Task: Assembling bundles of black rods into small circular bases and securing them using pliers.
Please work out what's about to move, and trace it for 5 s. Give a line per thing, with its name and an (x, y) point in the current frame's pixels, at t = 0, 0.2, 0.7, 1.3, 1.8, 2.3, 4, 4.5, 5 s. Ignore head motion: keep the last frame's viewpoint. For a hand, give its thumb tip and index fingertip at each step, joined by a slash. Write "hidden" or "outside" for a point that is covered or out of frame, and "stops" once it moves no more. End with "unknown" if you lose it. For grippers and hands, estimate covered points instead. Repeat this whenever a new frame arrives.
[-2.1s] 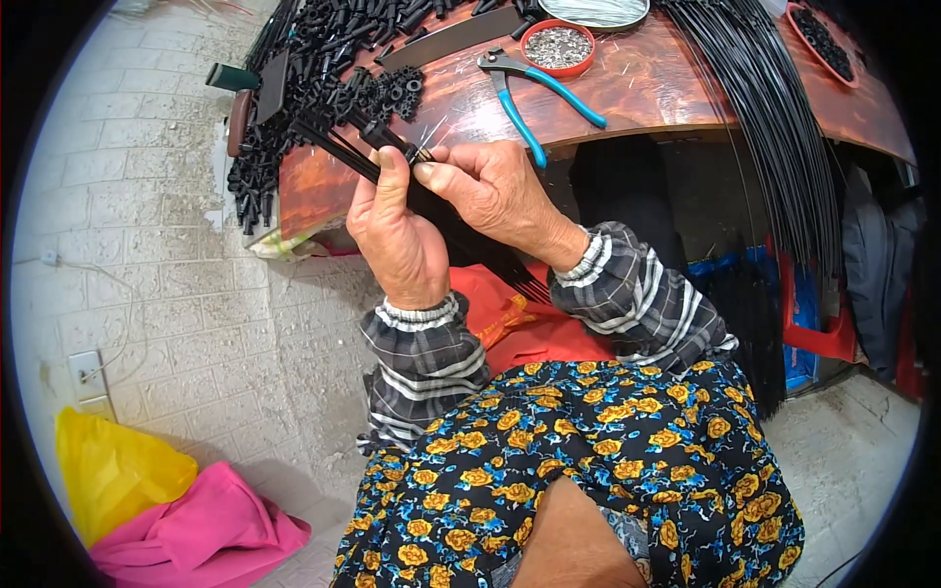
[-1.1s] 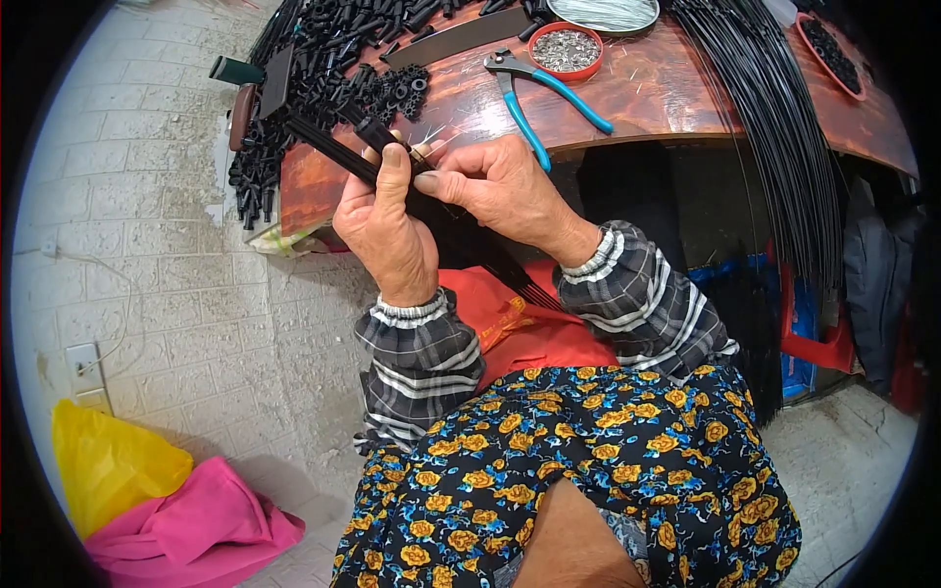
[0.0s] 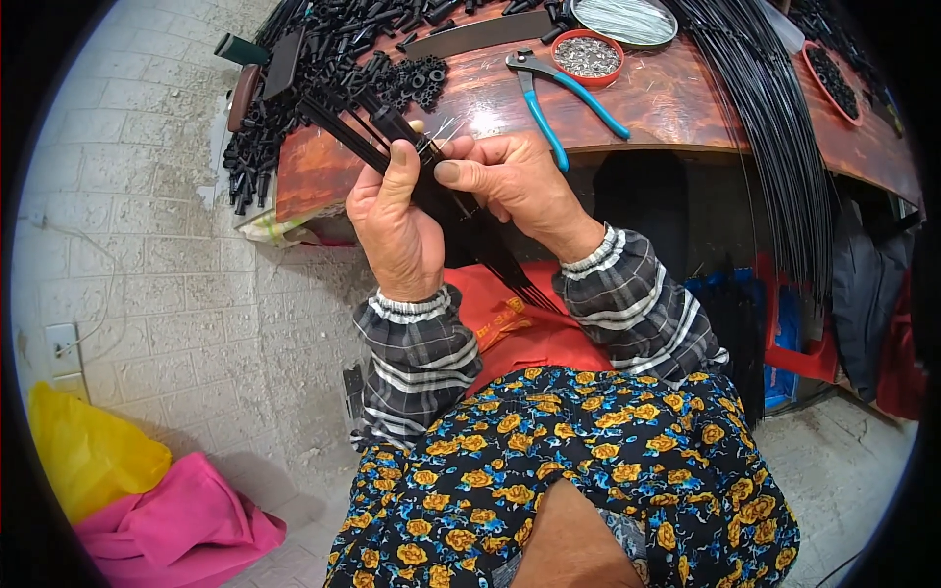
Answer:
left hand: (398, 145)/(411, 132) (395, 144)/(406, 129) (402, 134)/(412, 125) (409, 128)/(411, 118) (432, 148)/(421, 128) (446, 147)/(433, 124) (408, 132)/(414, 115) (402, 136)/(413, 116) (390, 141)/(406, 119)
right hand: (441, 170)/(442, 173) (435, 169)/(441, 180) (440, 165)/(465, 194) (439, 164)/(462, 192) (441, 169)/(470, 193) (444, 170)/(469, 194) (443, 166)/(470, 183) (444, 162)/(466, 184) (428, 168)/(458, 185)

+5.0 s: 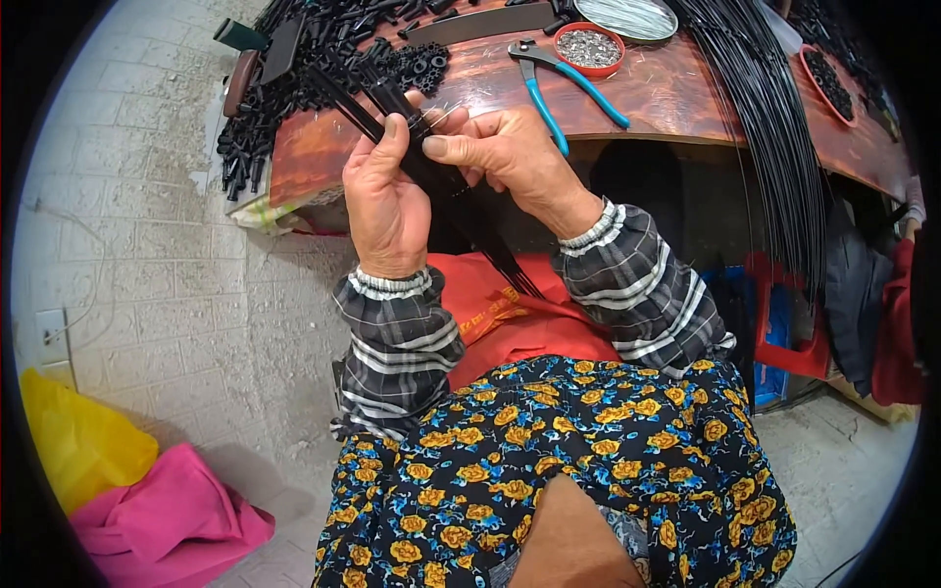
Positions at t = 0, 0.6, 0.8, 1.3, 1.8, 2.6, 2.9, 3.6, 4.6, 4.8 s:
black rod bundle wired to a hub: (425, 173) (423, 173) (421, 170) (432, 160) (440, 166) (418, 181) (415, 181) (417, 174) (405, 187) (399, 184)
blue-handled pliers: (556, 85) (556, 85) (556, 85) (556, 85) (556, 85) (556, 85) (556, 85) (556, 85) (550, 105) (540, 147)
left hand: (391, 120)/(408, 99) (384, 132)/(402, 117) (382, 131)/(400, 116) (386, 127)/(415, 106) (393, 128)/(443, 112) (361, 171)/(425, 115) (371, 165)/(427, 116) (366, 160)/(425, 114) (352, 176)/(412, 127) (347, 169)/(410, 124)
right hand: (428, 148)/(457, 167) (434, 152)/(449, 171) (434, 148)/(452, 169) (440, 139)/(464, 155) (454, 157)/(449, 146) (437, 189)/(431, 173) (436, 183)/(445, 166) (449, 161)/(460, 154) (583, 128)/(571, 101) (573, 167)/(562, 143)

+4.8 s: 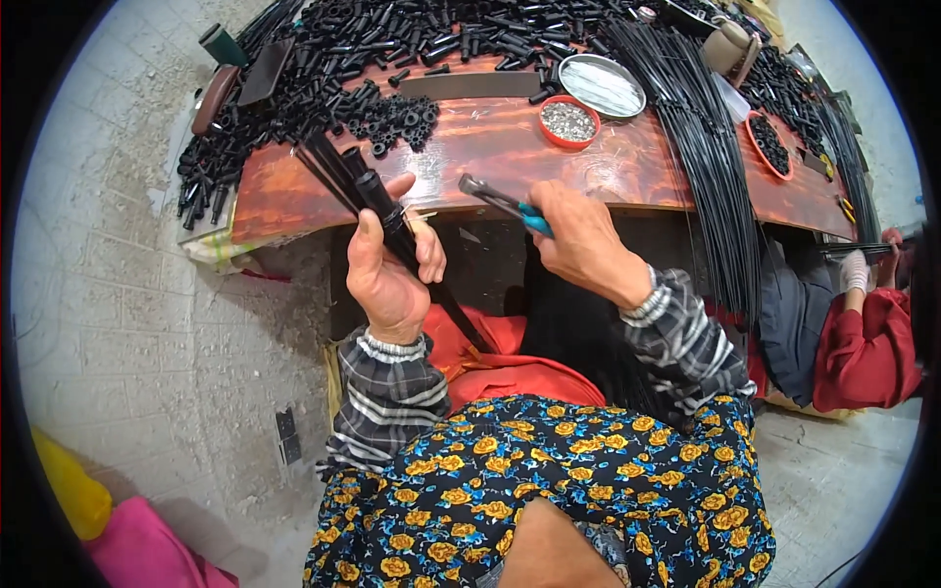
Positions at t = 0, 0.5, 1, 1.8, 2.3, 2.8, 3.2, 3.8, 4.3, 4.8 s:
black rod bundle wired to a hub: (397, 235) (415, 225) (431, 228) (447, 234) (447, 237) (451, 234) (441, 227) stops
blue-handled pliers: (520, 210) (491, 214) (531, 243) (543, 227) (545, 227) (548, 265) (532, 236) (522, 241) (528, 227) (513, 216)
left hand: (350, 213)/(410, 176) (359, 191)/(448, 181) (441, 211)/(465, 187) (499, 246)/(489, 208) (498, 244)/(488, 202) (472, 230)/(502, 214) (375, 194)/(495, 208) (382, 192)/(483, 207) (382, 190)/(494, 204) (381, 179)/(475, 183)
right hand: (546, 229)/(539, 207) (520, 226)/(500, 175) (560, 302)/(533, 273) (583, 245)/(575, 196) (593, 241)/(586, 195) (595, 321)/(584, 302) (580, 257)/(547, 200) (544, 256)/(555, 244) (569, 236)/(578, 223) (566, 222)/(571, 214)

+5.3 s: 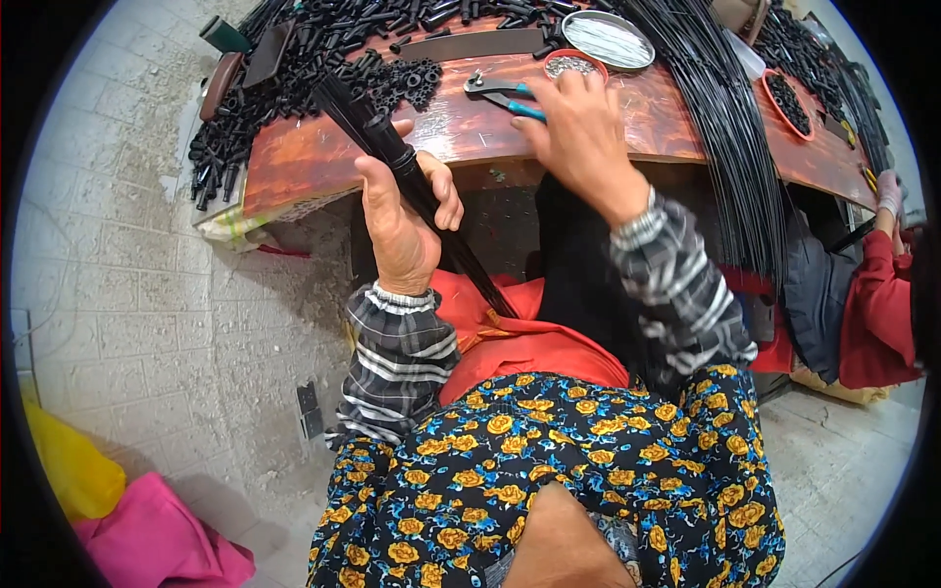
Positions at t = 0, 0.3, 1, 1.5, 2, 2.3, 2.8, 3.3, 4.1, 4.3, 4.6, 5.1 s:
black rod bundle wired to a hub: (416, 188) (417, 191) (419, 185) (415, 186) (436, 193) (437, 194) (433, 197) (427, 194) (431, 192) (432, 195) stops
left hand: (347, 164)/(411, 122) (337, 159)/(402, 134) (342, 156)/(416, 134) (339, 160)/(417, 132) (356, 155)/(423, 145) (356, 158)/(412, 140) (355, 160)/(409, 146) (370, 164)/(413, 150) (394, 151)/(407, 138) (397, 147)/(410, 134) (387, 144)/(419, 133) (398, 165)/(424, 146)
right hand: (518, 119)/(540, 94) (435, 186)/(438, 184) (422, 177)/(430, 161) (423, 179)/(430, 168) (441, 176)/(447, 169) (440, 176)/(445, 166) (436, 185)/(447, 176) (439, 189)/(451, 179) (443, 179)/(444, 165) (442, 183)/(444, 169) (447, 175)/(447, 164) (445, 185)/(444, 170)

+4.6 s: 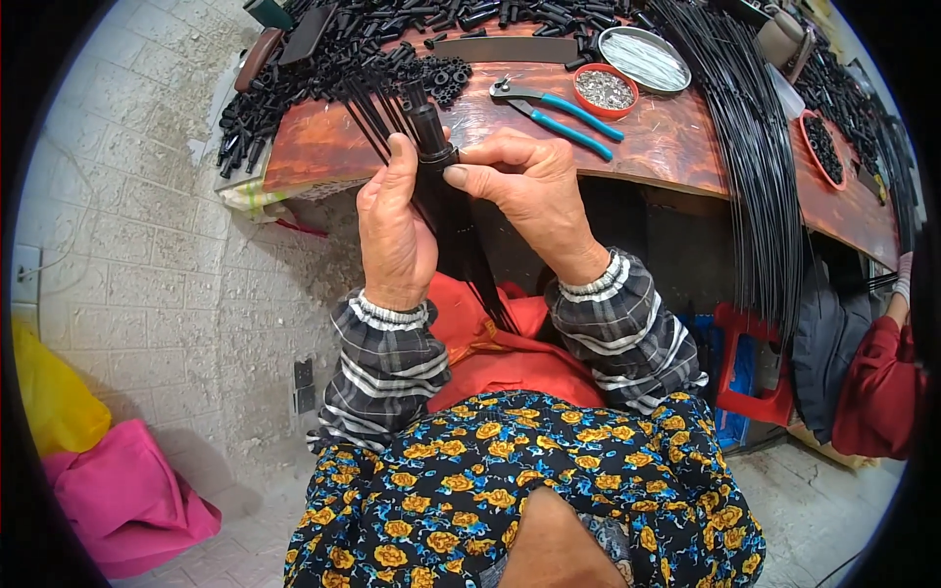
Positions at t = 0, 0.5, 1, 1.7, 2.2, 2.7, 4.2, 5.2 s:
black rod bundle wired to a hub: (438, 196) (441, 202) (440, 203) (443, 203) (448, 195) (453, 196) (493, 202) (538, 221)
left hand: (397, 140)/(432, 132) (406, 162)/(436, 146) (392, 168)/(440, 151) (408, 170)/(447, 150) (425, 161)/(448, 149) (419, 159)/(438, 148) (462, 199)/(480, 173) (534, 196)/(513, 157)
right hand: (454, 178)/(456, 167) (450, 188)/(451, 173) (457, 198)/(456, 183) (460, 191)/(464, 181) (463, 180)/(453, 167) (462, 180)/(463, 162) (502, 166)/(491, 156) (549, 199)/(534, 169)

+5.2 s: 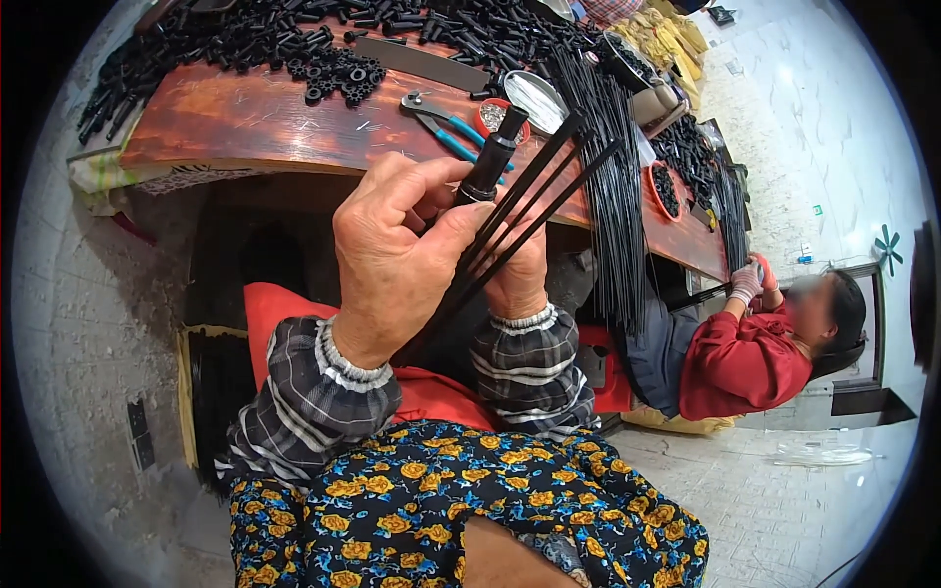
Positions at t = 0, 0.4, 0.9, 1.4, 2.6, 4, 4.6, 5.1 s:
black rod bundle wired to a hub: (470, 235) (471, 237) (470, 237) (471, 239) (460, 238) (454, 232) (373, 212) (355, 210)
left hand: (478, 210)/(468, 170) (470, 218)/(465, 178) (472, 215)/(466, 174) (461, 215)/(467, 166) (436, 224)/(483, 157) (442, 200)/(456, 125) (432, 181)/(401, 161) (338, 155)/(357, 150)
right hand: (482, 215)/(461, 185) (475, 220)/(460, 204) (471, 214)/(454, 200) (471, 223)/(454, 197) (457, 226)/(439, 210) (456, 226)/(434, 193) (373, 192)/(367, 169) (364, 209)/(380, 177)

